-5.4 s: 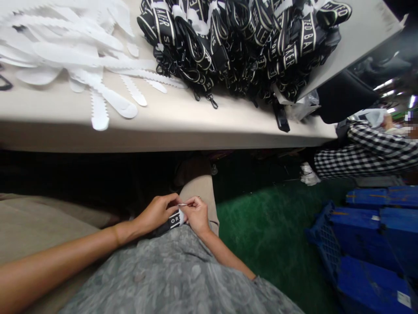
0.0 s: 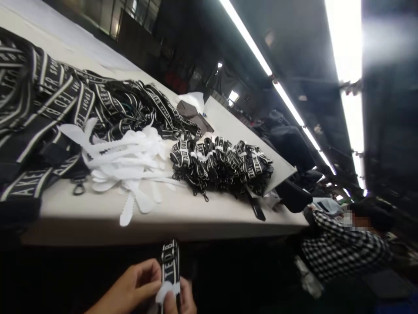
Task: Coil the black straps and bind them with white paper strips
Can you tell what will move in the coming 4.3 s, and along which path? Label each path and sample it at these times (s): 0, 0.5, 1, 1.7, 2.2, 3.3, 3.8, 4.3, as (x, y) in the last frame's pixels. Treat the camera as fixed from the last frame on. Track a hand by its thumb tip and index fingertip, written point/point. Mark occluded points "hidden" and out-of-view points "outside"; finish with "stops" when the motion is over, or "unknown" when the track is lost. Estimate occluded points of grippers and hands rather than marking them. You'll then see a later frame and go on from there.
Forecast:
coiled black strap bound with white strip: (170, 279) (209, 162) (203, 158) stops
white serrated paper strip: hidden hidden hidden (164, 161) (171, 212) (191, 263) (195, 251) (199, 238)
left hand: (168, 279)/(155, 284) (156, 262)/(146, 267) (153, 271)/(148, 270) (154, 273)/(149, 270) (153, 248)/(158, 245) (138, 240)/(148, 234) (39, 132)/(2, 111) outside
right hand: (172, 287)/(171, 277) (215, 159)/(216, 159) (148, 173)/(145, 169) (166, 158)/(164, 161) (166, 219)/(164, 227) (189, 267)/(183, 274) unknown

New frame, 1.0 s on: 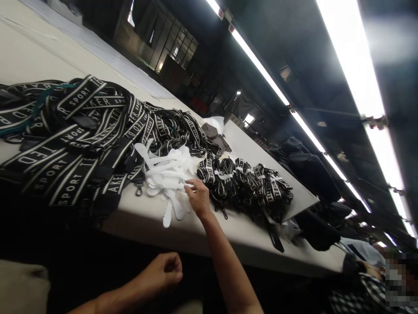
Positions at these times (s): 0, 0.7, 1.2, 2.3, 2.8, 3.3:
white serrated paper strip: hidden (196, 177) (205, 222) (211, 279) (216, 266) (222, 253)
black strap with white lettering: hidden hidden hidden hidden (99, 139) (91, 104)
left hand: (184, 274)/(177, 274) (185, 276)/(178, 274) (188, 251)/(186, 252) (177, 242)/(185, 238) (127, 149)/(113, 136) (115, 102)/(108, 114)
right hand: (185, 186)/(183, 182) (198, 174)/(195, 177) (202, 227)/(198, 234) (210, 282)/(202, 290) unknown

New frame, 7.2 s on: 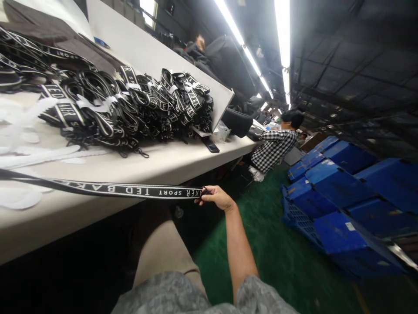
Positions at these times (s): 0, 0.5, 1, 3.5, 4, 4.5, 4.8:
black strap with white lettering: (111, 189) (163, 191) (156, 224) (153, 209) (137, 215) (115, 224) (92, 258)
right hand: (202, 198)/(200, 196) (225, 183)/(227, 178) (207, 203)/(206, 200) (167, 189)/(167, 184) unknown

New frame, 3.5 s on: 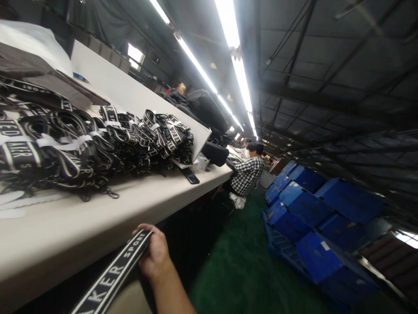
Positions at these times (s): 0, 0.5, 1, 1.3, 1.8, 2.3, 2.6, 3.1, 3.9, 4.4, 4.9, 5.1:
black strap with white lettering: (118, 270) (94, 286) (56, 310) outside outside outside outside outside outside outside outside outside

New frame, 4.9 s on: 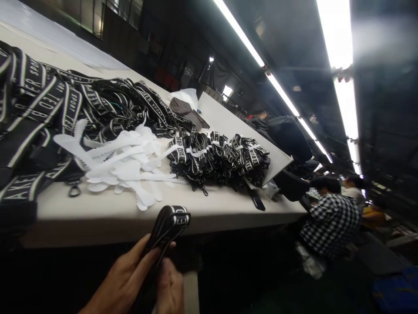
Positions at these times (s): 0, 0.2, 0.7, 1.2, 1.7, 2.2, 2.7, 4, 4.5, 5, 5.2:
black strap with white lettering: (159, 249) (142, 209) (51, 159) (123, 186) (166, 241) (166, 261) (158, 300) hidden hidden outside outside
white serrated paper strip: hidden hidden (142, 175) (163, 168) (153, 223) (162, 264) (160, 299) hidden hidden outside outside
left hand: (162, 250)/(167, 250) (137, 216)/(145, 217) (63, 146)/(70, 152) (129, 188)/(136, 188) (167, 243)/(170, 249) (171, 262)/(167, 263) (167, 300)/(164, 304) unknown
right hand: (164, 266)/(153, 255) (184, 217)/(176, 216) (141, 178)/(140, 174) (169, 167)/(170, 168) (167, 252)/(165, 253) (172, 265)/(172, 277) outside/(158, 298) unknown

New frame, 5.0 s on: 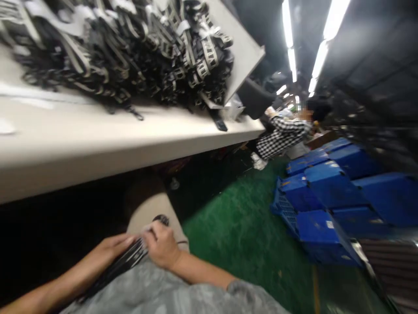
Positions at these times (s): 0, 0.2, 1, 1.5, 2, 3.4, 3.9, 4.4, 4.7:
black strap with white lettering: (134, 253) (128, 262) (114, 266) (119, 263) (122, 259) (116, 266) (116, 266) (115, 268) (122, 251)
white serrated paper strip: (146, 232) (143, 245) (132, 242) (133, 241) (131, 244) (132, 242) (129, 246) (128, 252) (127, 241)
left hand: (140, 240)/(142, 250) (138, 243)/(140, 250) (128, 235)/(129, 242) (128, 236)/(131, 242) (126, 240)/(131, 244) (128, 242)/(135, 242) (125, 242)/(127, 246) (129, 246)/(129, 250) (125, 237)/(122, 243)
right hand: (142, 236)/(140, 239) (145, 235)/(143, 239) (133, 239)/(131, 244) (132, 237)/(137, 237) (131, 238)/(133, 239) (137, 237)/(132, 236) (134, 245)/(130, 253) (136, 250)/(129, 256) (154, 242)/(157, 241)

